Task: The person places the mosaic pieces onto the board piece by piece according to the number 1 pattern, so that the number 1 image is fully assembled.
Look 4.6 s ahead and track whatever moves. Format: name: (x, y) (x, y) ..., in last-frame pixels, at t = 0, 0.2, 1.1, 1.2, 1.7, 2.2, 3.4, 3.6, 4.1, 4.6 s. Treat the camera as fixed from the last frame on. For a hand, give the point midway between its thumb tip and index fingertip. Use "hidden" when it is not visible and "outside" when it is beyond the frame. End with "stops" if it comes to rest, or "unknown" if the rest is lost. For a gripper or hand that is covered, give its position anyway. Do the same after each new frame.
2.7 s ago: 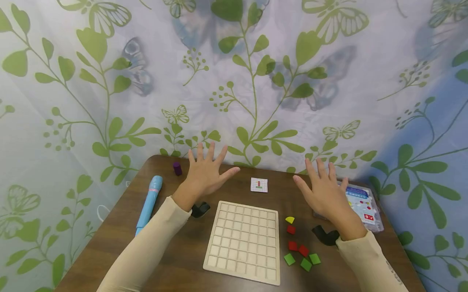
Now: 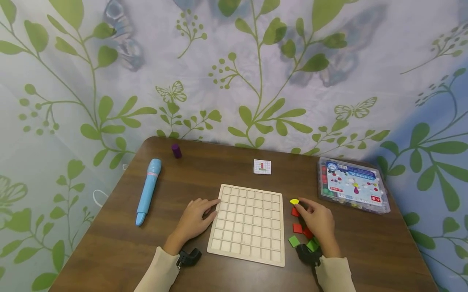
yellow quarter-circle mosaic piece: (294, 201) (295, 201) (298, 200) (299, 200) (296, 196) (284, 196) (251, 196) (247, 196) (241, 198) (241, 199)
right hand: (302, 203) (301, 203) (306, 202) (306, 201) (303, 199) (290, 198) (257, 198) (252, 198) (247, 199) (247, 199)

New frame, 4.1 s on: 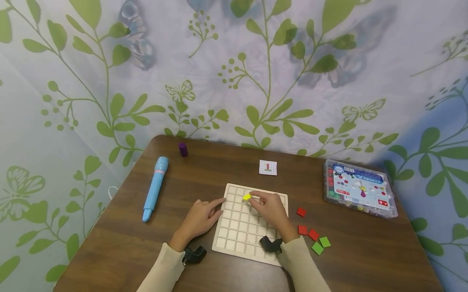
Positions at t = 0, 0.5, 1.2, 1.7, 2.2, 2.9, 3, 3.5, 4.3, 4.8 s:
right hand: (253, 198) (252, 199) (252, 200) (252, 201) (254, 199) (289, 198) (294, 200) (309, 211) (307, 214) (307, 214)

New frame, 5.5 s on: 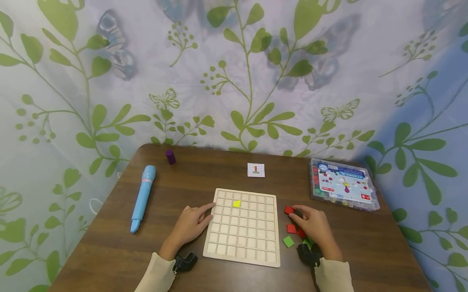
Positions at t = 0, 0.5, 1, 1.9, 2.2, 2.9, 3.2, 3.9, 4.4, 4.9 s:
red square mosaic piece: (289, 210) (283, 206) (274, 201) (250, 199) (246, 202) stops
right hand: (295, 213) (289, 209) (279, 204) (254, 201) (250, 204) (249, 205) (249, 206) (249, 206) (249, 206) (257, 202)

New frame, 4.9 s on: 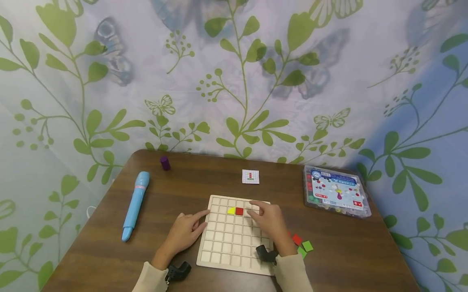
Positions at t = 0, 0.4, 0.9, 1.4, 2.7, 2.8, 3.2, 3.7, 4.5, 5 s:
red square mosaic piece: (286, 235) (286, 235) (286, 235) (286, 235) (284, 235) (284, 234) (285, 234) (283, 232) (269, 227) (252, 223)
right hand: (252, 208) (269, 207) (286, 220) (294, 238) (289, 237) (289, 237) (290, 236) (289, 234) (274, 229) (257, 225)

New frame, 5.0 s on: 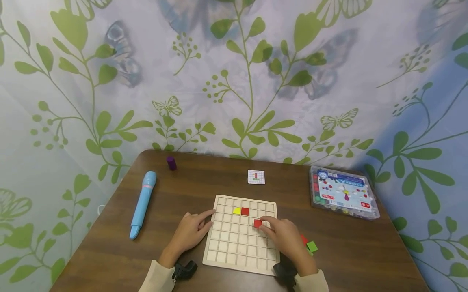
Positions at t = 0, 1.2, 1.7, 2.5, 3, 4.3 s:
red square mosaic piece: (258, 223) (244, 219) stops
right hand: (263, 225) (248, 221) (249, 221) (249, 220) (250, 220) (314, 238)

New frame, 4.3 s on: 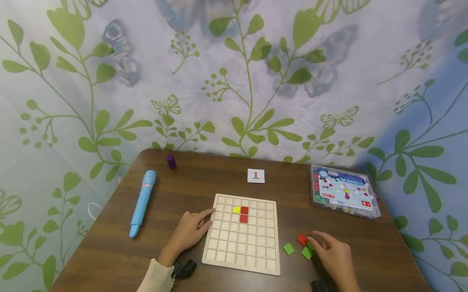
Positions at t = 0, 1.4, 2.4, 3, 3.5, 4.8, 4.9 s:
red square mosaic piece: (302, 239) (302, 240) (299, 236) (292, 233) (282, 234) (244, 221) (244, 222)
right hand: (313, 237) (305, 242) (303, 239) (296, 237) (286, 237) (248, 223) (248, 224)

